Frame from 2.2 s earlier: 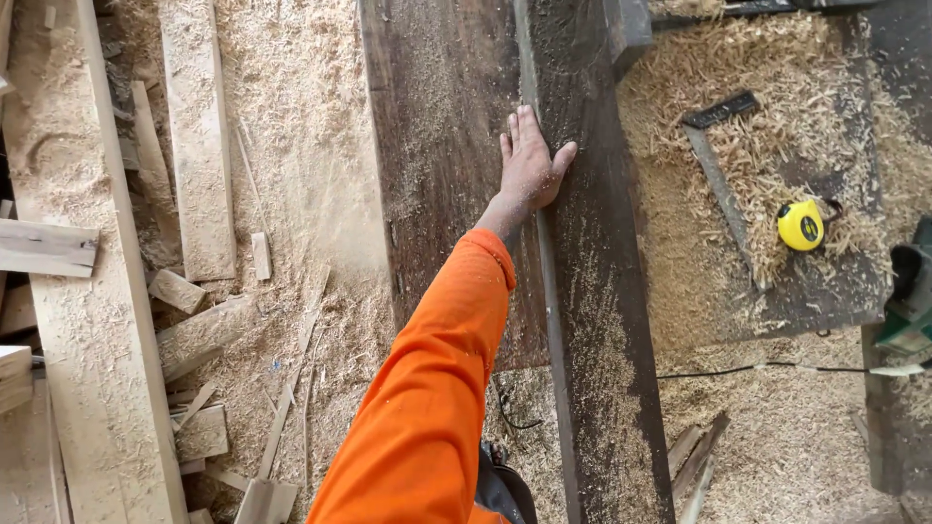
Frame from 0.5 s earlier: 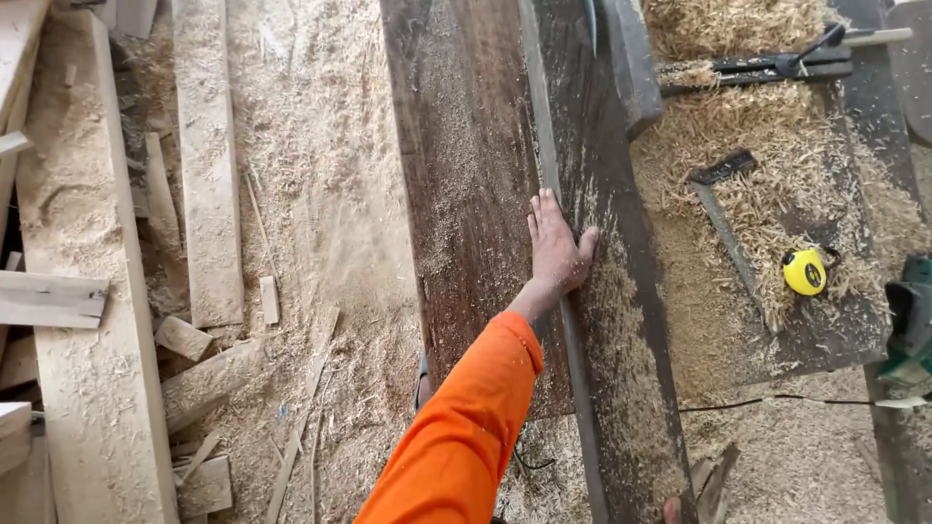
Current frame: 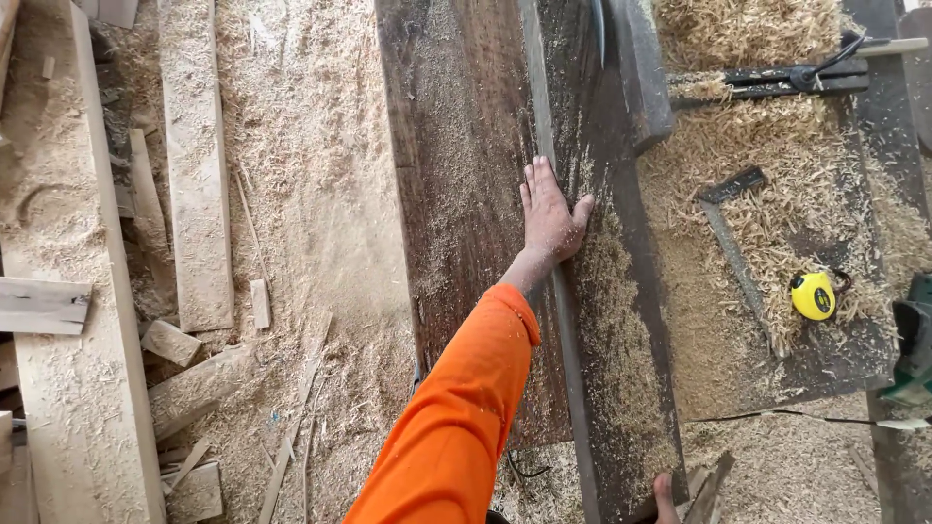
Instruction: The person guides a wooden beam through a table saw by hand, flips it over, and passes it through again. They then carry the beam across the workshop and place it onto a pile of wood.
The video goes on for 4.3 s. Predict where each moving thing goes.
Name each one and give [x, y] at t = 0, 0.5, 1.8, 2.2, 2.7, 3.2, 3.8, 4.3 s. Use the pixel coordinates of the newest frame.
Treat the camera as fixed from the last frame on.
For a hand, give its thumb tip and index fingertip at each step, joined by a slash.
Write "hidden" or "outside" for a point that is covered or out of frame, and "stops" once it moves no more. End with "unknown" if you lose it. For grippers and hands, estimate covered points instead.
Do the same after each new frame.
dark wooden beam: [604, 262] [603, 256] [598, 218] [593, 184] [587, 155] [585, 128] [566, 106] [567, 83]
left hand: [589, 195]/[537, 157] [585, 168]/[534, 129] [592, 196]/[537, 152] [588, 157]/[532, 116] [572, 131]/[525, 86] [559, 174]/[535, 137] [457, 201]/[435, 167] [451, 192]/[433, 161]

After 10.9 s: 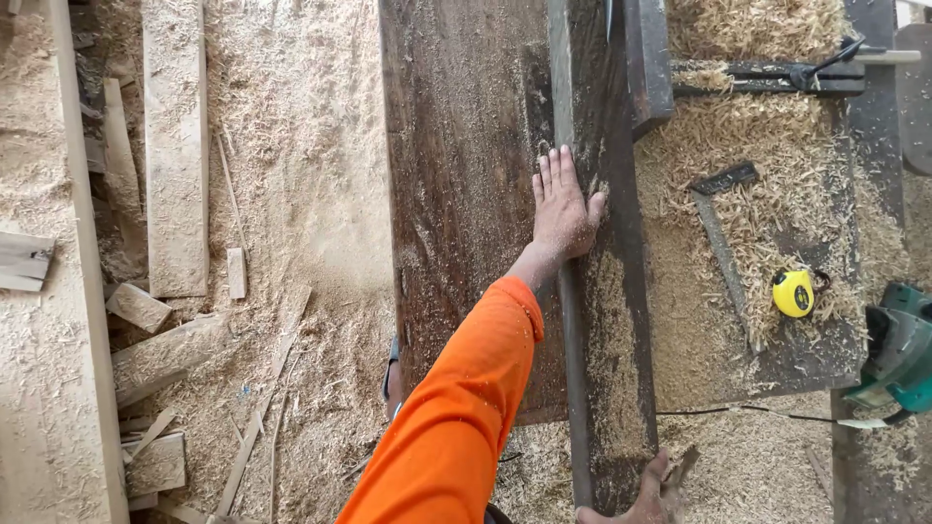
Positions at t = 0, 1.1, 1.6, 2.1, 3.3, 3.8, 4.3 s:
dark wooden beam: [600, 255] [616, 219] [592, 215] [592, 174] [590, 139] [585, 116] [592, 138]
left hand: [600, 193]/[558, 148] [617, 218]/[568, 169] [592, 197]/[548, 149] [587, 148]/[544, 101] [583, 173]/[552, 124] [575, 301]/[575, 234] [578, 253]/[570, 206]
right hand: [589, 503]/[671, 457] [583, 425]/[683, 372] [568, 393]/[648, 325] [564, 346]/[645, 278] [562, 265]/[643, 196] [585, 259]/[659, 199] [567, 412]/[644, 382]

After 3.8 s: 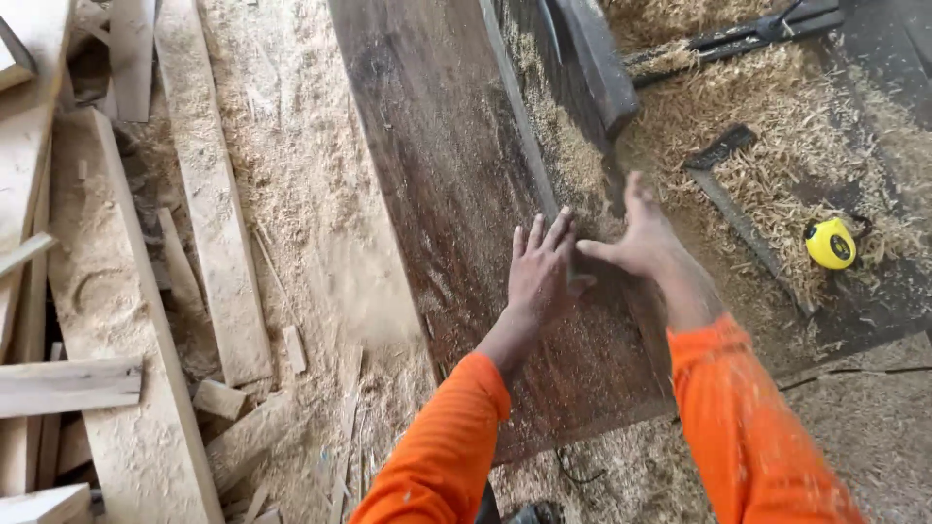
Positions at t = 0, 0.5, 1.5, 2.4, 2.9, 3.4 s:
dark wooden beam: [556, 109] [570, 127] [560, 94] [552, 52] [519, 8] outside
left hand: [587, 282]/[573, 218] [584, 237]/[566, 194] [566, 168]/[555, 123] [546, 106]/[535, 62] [517, 76]/[512, 33] [482, 16]/outside
right hand: [590, 240]/[651, 168] [610, 395]/[683, 351] [606, 410]/[677, 352] [601, 407]/[678, 352] [607, 420]/[676, 365] [638, 430]/[681, 387]

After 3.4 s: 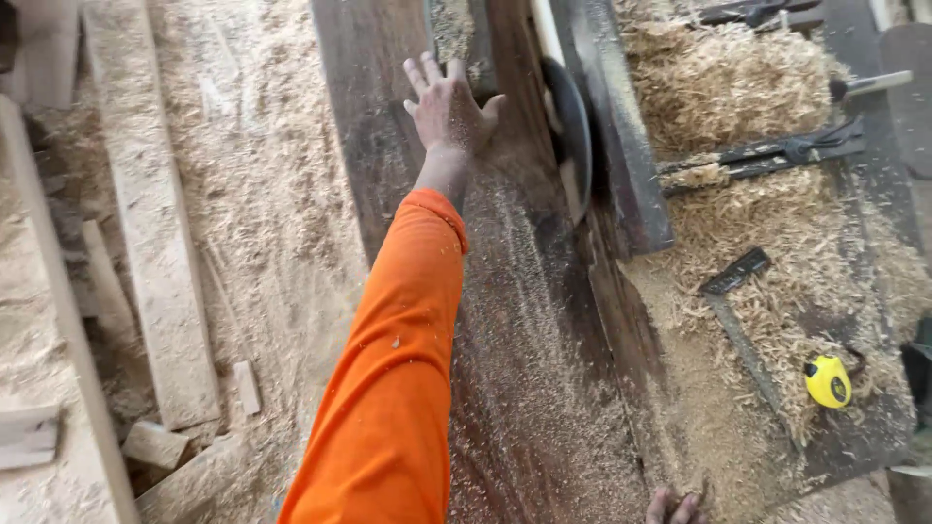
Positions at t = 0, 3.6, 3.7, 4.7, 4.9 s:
dark wooden beam: [459, 36] [675, 398] [675, 396] [656, 348] [656, 353]
left hand: [489, 96]/[462, 54] [688, 337]/[623, 294] [708, 374]/[633, 322] [686, 302]/[610, 233] [677, 294]/[604, 224]
right hand: [613, 505]/[655, 463] outside outside outside/[735, 482] outside/[743, 482]

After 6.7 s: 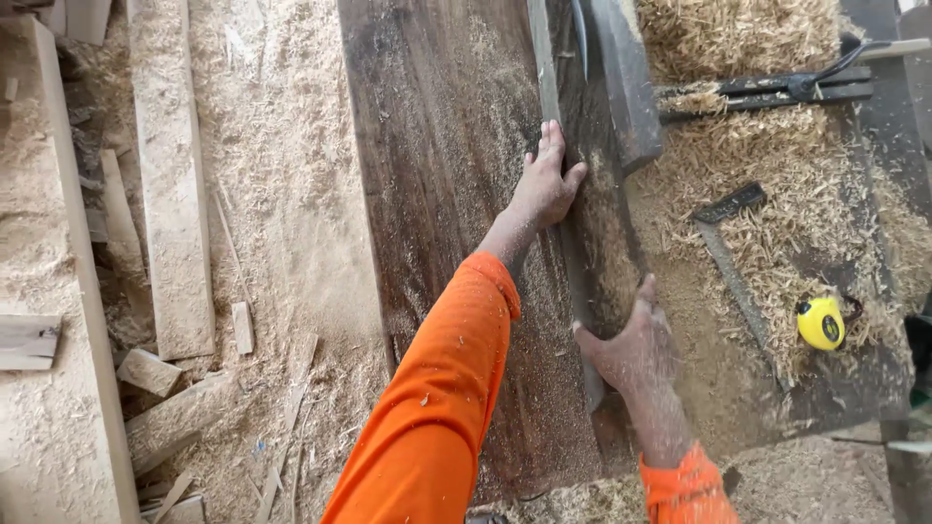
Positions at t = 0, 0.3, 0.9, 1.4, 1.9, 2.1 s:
dark wooden beam: [590, 189] [585, 157] [576, 157] [583, 176] [577, 150] [573, 128]
left hand: [581, 162]/[547, 116] [572, 269]/[553, 223] [586, 324]/[599, 295] [583, 280]/[580, 287] [576, 247]/[581, 237] [571, 224]/[575, 215]
right hand: [577, 326]/[660, 272] [571, 293]/[658, 235] [563, 249]/[644, 191] [615, 393]/[697, 360] [597, 437]/[675, 393] [596, 437]/[675, 389]

